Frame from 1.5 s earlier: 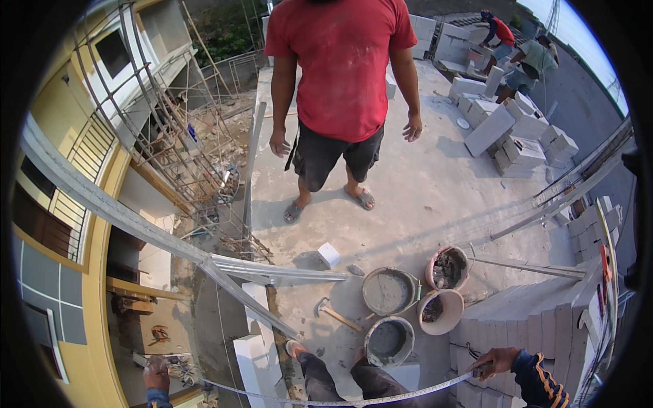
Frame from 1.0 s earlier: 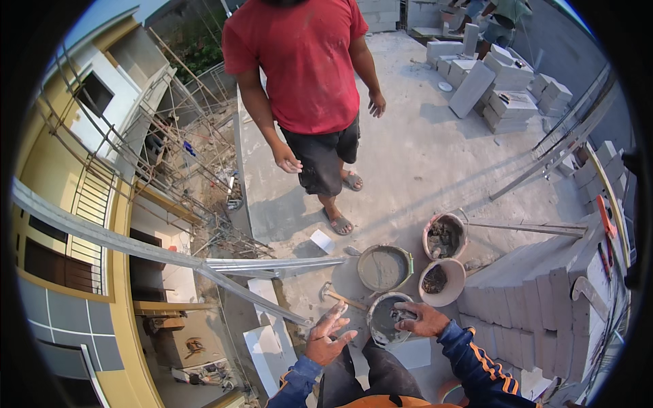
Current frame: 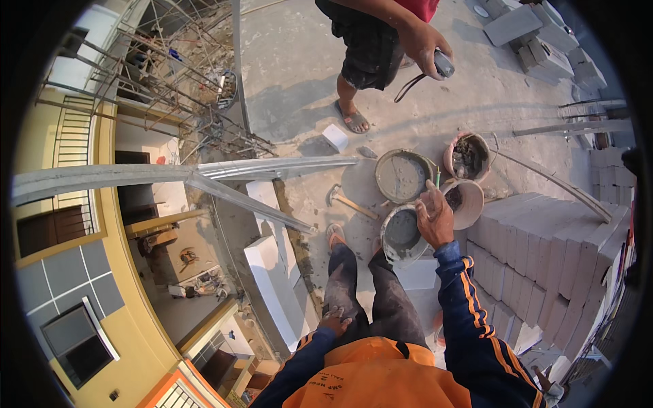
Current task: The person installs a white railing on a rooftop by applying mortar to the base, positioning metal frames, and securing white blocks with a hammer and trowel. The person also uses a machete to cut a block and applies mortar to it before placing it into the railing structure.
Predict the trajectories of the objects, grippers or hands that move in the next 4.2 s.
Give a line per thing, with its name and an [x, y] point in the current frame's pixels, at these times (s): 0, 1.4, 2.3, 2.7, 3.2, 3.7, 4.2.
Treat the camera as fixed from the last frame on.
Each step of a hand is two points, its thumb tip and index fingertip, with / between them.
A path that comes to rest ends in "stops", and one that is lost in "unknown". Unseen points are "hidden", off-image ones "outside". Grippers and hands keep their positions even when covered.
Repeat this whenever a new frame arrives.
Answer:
small white concrete block: [335, 138] [335, 138] [355, 137] [385, 188] [410, 256] [387, 275] [425, 260]
left hand: [350, 320]/[341, 306] [348, 300]/[338, 293] [349, 294]/[340, 287] [348, 288]/[338, 284] [394, 251]/[391, 241] [371, 266]/[373, 262] [417, 255]/[409, 233]
right hand: [416, 206]/[429, 185] [354, 203]/[355, 200] [361, 144]/[378, 137] [412, 192]/[404, 195] [426, 246]/[410, 243] [410, 253]/[389, 256] [416, 276]/[438, 263]

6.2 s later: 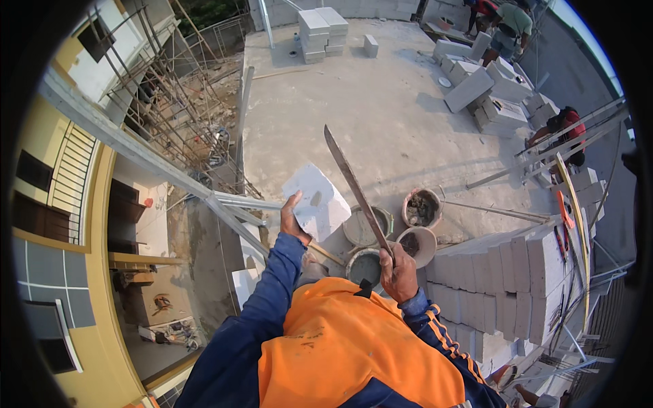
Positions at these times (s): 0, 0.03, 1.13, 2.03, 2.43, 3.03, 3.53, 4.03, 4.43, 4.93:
small white concrete block: [316, 202] [312, 194] [290, 135] [314, 88] [316, 86] [322, 81] [319, 83] [317, 79] [319, 77] [322, 82]
machete: [358, 191] [352, 183] [298, 109] [326, 51] [332, 45] [328, 59] [323, 45] [349, 39] [323, 51] [326, 55]
left hand: [297, 192]/[308, 187] [292, 188]/[303, 183] [269, 123]/[285, 121] [298, 81]/[310, 80] [301, 78]/[311, 79] [302, 74]/[312, 75] [302, 76]/[312, 76] [302, 72]/[315, 73] stops
right hand: [385, 255]/[384, 248] [378, 249]/[379, 243] [320, 136]/[326, 135] [357, 66]/[362, 67] [358, 66]/[362, 64] [353, 68]/[359, 67] [355, 62]/[359, 63] [358, 60]/[362, 60] [357, 63]/[360, 61] [354, 69]/[359, 69]

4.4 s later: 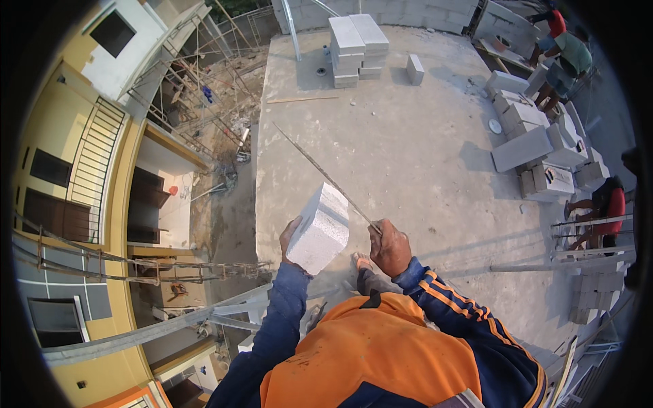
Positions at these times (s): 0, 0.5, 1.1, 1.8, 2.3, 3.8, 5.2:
small white concrete block: [318, 230] [324, 234] [328, 235] [309, 228] [305, 224] [313, 224] [320, 226]
machete: [329, 180] [335, 182] [345, 192] [369, 140] [340, 146] [374, 154] [346, 174]
left hand: [298, 219]/[321, 213] [301, 218]/[320, 215] [301, 224]/[322, 218] [309, 252]/[296, 221] [304, 250]/[290, 219] [292, 213]/[306, 207] [302, 212]/[320, 208]
right hand: [374, 231]/[379, 228] [369, 232]/[376, 232] [376, 231]/[382, 232] [389, 249]/[394, 246] [380, 253]/[387, 252] [383, 245]/[386, 239] [373, 246]/[376, 242]

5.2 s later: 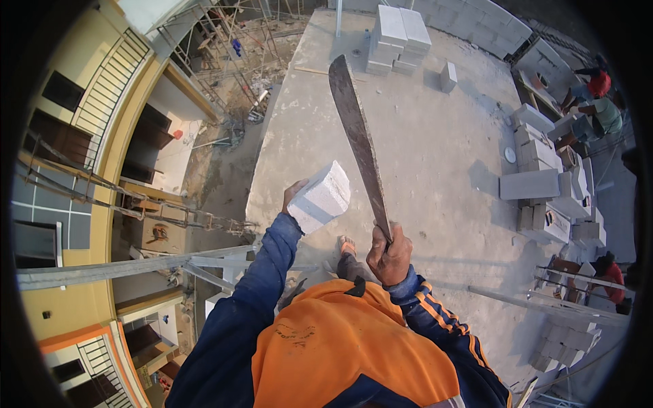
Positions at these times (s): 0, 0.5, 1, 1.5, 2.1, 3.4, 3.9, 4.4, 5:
small white concrete block: [319, 198] [316, 204] [318, 199] [318, 199] [315, 198] [311, 207] [311, 209] [306, 226] [234, 291]
machete: [362, 151] [335, 172] [325, 174] [350, 148] [330, 164] [331, 169] [337, 160] [335, 185] [298, 235]
left hand: [305, 179]/[324, 180] [302, 180]/[321, 181] [304, 181]/[323, 182] [304, 180]/[324, 181] [303, 176]/[320, 177] [298, 188]/[315, 189] [296, 189]/[313, 189] [288, 204]/[302, 204] [223, 292]/[224, 266]
right hand: [370, 229]/[374, 226] [370, 231]/[375, 231] [368, 233]/[372, 233] [371, 231]/[374, 226] [365, 225]/[369, 224] [361, 228]/[365, 226] [360, 224]/[365, 225] [350, 236]/[355, 240] [271, 337]/[276, 338]

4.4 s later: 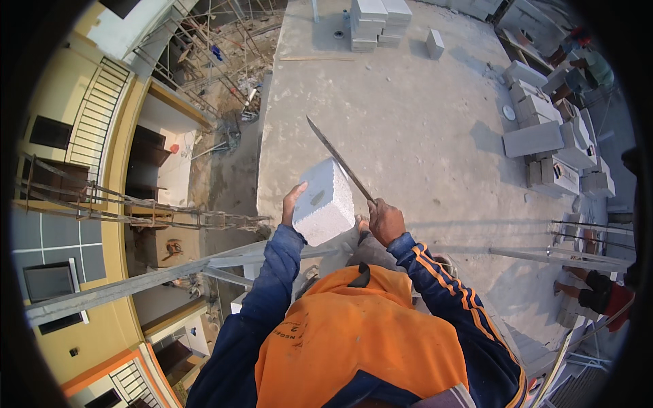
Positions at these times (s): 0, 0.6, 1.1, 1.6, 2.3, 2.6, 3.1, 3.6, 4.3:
small white concrete block: [323, 203] [259, 283] [276, 301] [288, 305] [304, 323] [297, 313] [290, 306] [310, 298] [306, 305]
machete: [343, 163] [316, 215] [300, 254] [364, 263] [363, 230] stops
mortar trowel: hidden hidden [418, 288] [418, 288] [418, 288] [418, 288] [428, 291] [418, 304] [354, 329]
left hand: [302, 184]/[316, 182] [247, 285]/[245, 259] [263, 300]/[260, 279] [277, 304]/[261, 289] [292, 325]/[290, 313] [290, 318]/[283, 308] [284, 311]/[277, 307] [304, 300]/[302, 301] [299, 305]/[299, 307]
right hand: [369, 206]/[375, 209] [305, 324]/[310, 324] [307, 340]/[311, 342] [354, 298]/[359, 297] [324, 317]/[323, 315] [398, 299]/[398, 303] [423, 298]/[430, 299] [409, 330]/[408, 325] [350, 341]/[354, 342]

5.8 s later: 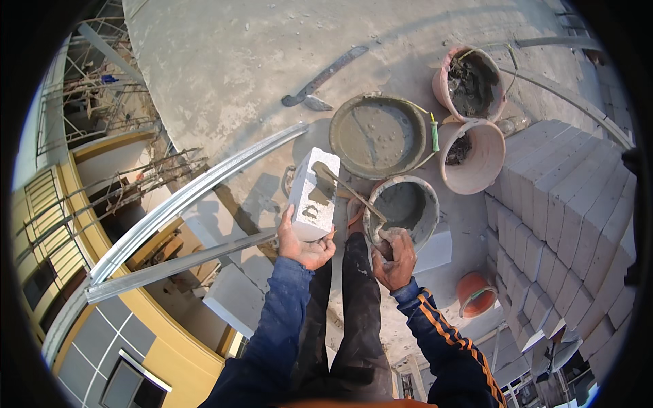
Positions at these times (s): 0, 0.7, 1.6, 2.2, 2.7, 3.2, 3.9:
small white concrete block: [313, 194] [317, 201] [309, 218] [327, 198] [326, 194] [322, 191] [301, 205]
mortar trowel: [352, 193] [349, 186] [390, 225] [363, 193] [379, 193] [391, 238] [388, 212]
left hand: [291, 205]/[316, 207] [291, 211]/[317, 214] [283, 233]/[298, 235] [307, 210]/[325, 218] [299, 208]/[324, 219] [294, 210]/[320, 214] [259, 220]/[285, 211]
right hand: [379, 249]/[382, 234] [370, 237]/[371, 224] [393, 248]/[393, 246] [374, 252]/[380, 238] [380, 251]/[388, 239] [391, 276]/[399, 267] [390, 235]/[392, 232]

